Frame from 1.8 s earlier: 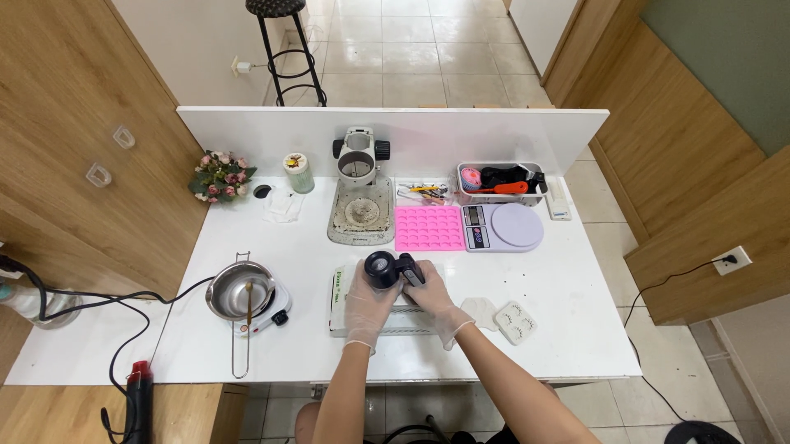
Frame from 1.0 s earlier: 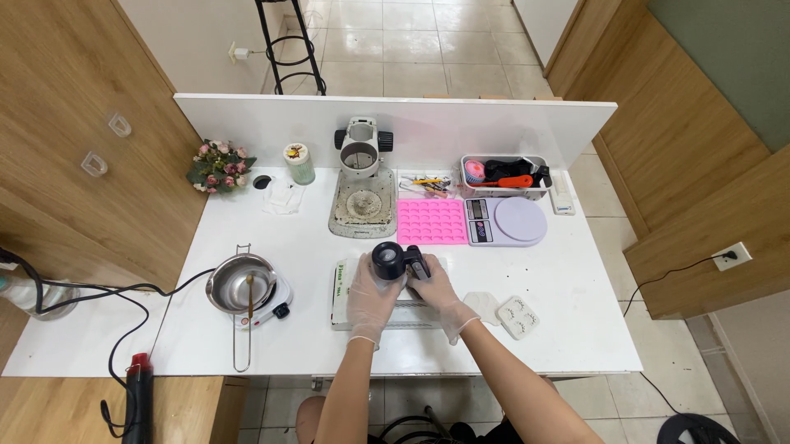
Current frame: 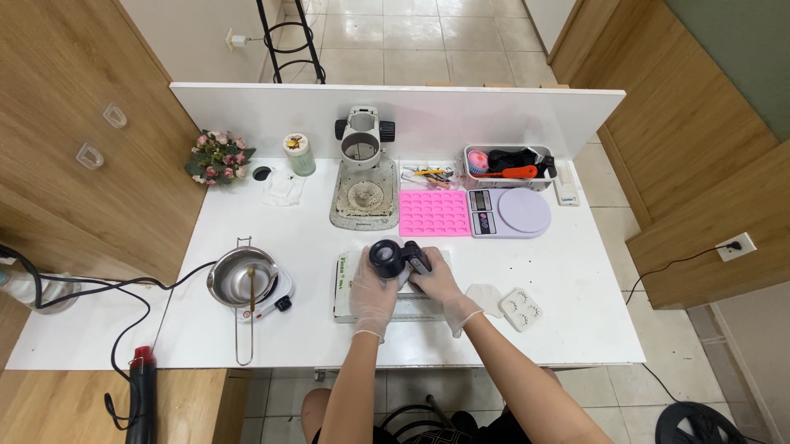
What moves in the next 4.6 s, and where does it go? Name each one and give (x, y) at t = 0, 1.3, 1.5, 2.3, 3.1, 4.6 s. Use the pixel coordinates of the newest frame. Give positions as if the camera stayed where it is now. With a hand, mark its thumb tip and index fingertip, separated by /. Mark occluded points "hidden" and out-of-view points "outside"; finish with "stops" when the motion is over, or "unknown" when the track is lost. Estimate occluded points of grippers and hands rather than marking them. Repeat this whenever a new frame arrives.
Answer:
black handheld magnifier loupe: (396, 258) (400, 252) (405, 246) (415, 236) (434, 226) (407, 228)
left hand: (397, 269)/(369, 246) (389, 253)/(374, 248) (388, 256)/(373, 248) (393, 248)/(375, 245) stops
right hand: (412, 276)/(416, 255) (411, 271)/(415, 253) (410, 268)/(415, 253) (414, 264)/(421, 255) stops

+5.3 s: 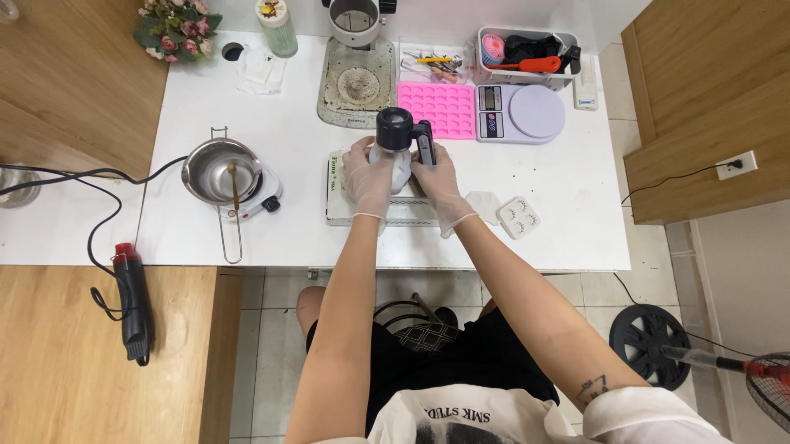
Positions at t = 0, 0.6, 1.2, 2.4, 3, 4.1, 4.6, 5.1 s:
black handheld magnifier loupe: (404, 132) (398, 138) (390, 144) (386, 148) stops
left hand: (393, 149)/(370, 140) (392, 153)/(366, 136) (387, 153)/(365, 140) (396, 160)/(366, 145) (389, 155)/(366, 146) (399, 176)/(349, 142) (401, 176)/(348, 127) (404, 175)/(373, 146)
right hand: (413, 164)/(417, 154) (408, 162)/(416, 150) (407, 175)/(414, 153) (405, 178)/(415, 155) (405, 177)/(415, 155) (400, 184)/(406, 152) stops

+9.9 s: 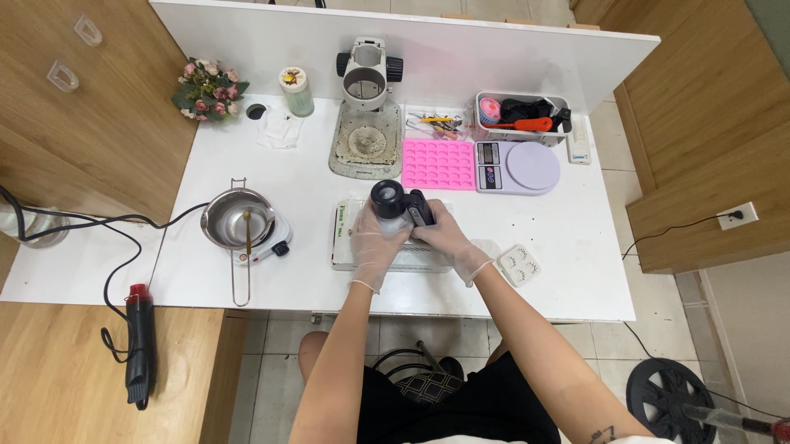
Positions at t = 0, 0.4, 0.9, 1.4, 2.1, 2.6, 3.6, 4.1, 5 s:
black handheld magnifier loupe: (400, 201) (400, 201) (399, 201) (400, 201) (399, 202) (398, 202) (397, 203) (399, 205) (413, 215)
translucent white silicone mold: (391, 221) (391, 221) (390, 221) (391, 220) (390, 222) (389, 222) (389, 222) (389, 224) (403, 233)
left hand: (413, 226)/(378, 194) (412, 226)/(378, 194) (412, 225)/(380, 195) (412, 226)/(377, 194) (412, 226)/(377, 196) (411, 226)/(375, 195) (409, 227)/(377, 196) (410, 227)/(378, 198) (365, 314)/(356, 310)
right hand: (413, 232)/(417, 210) (413, 232)/(417, 210) (413, 232)/(418, 210) (413, 231)/(418, 210) (412, 232)/(419, 210) (412, 231)/(418, 210) (410, 232)/(417, 207) (410, 233)/(416, 210) (639, 297)/(630, 293)

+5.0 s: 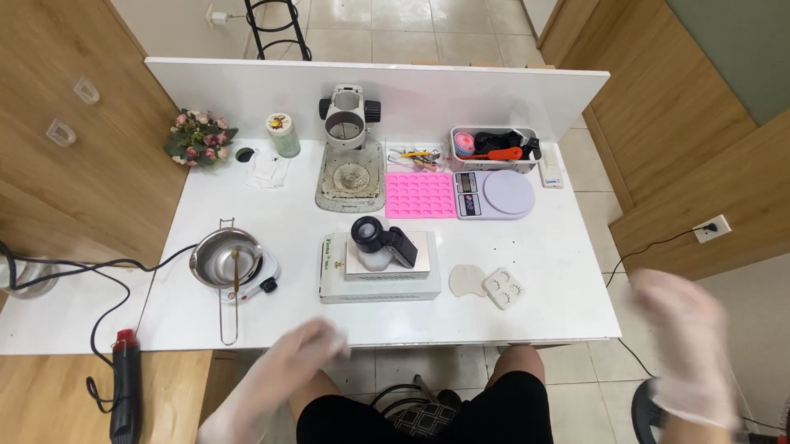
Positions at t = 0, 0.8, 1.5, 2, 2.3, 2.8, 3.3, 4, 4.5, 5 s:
left hand: (341, 340)/(335, 338) (230, 332)/(237, 315) unknown
right hand: (600, 306)/(593, 302) (672, 324)/(662, 317) (738, 350)/(719, 338) (545, 266)/(537, 252) (414, 278)/(426, 227) (395, 269)/(401, 237) (394, 268)/(398, 243) (395, 264)/(397, 248) stops

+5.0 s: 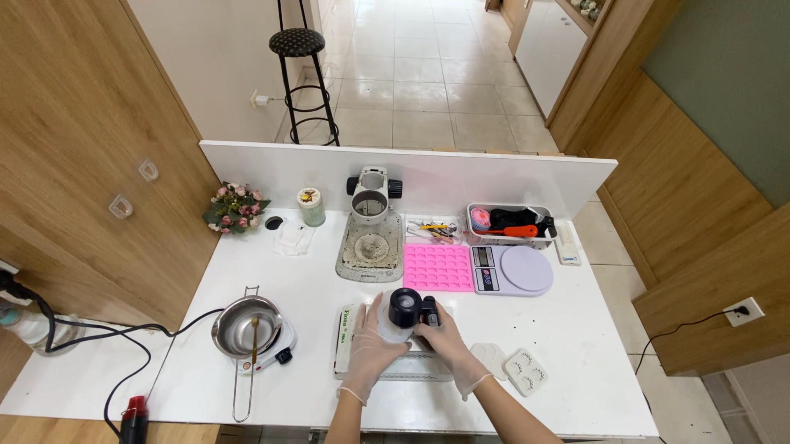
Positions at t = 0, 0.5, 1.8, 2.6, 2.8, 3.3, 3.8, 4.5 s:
black handheld magnifier loupe: (412, 308) (412, 300) (409, 297) (408, 297) (409, 291) (408, 292) (405, 303) (407, 300)

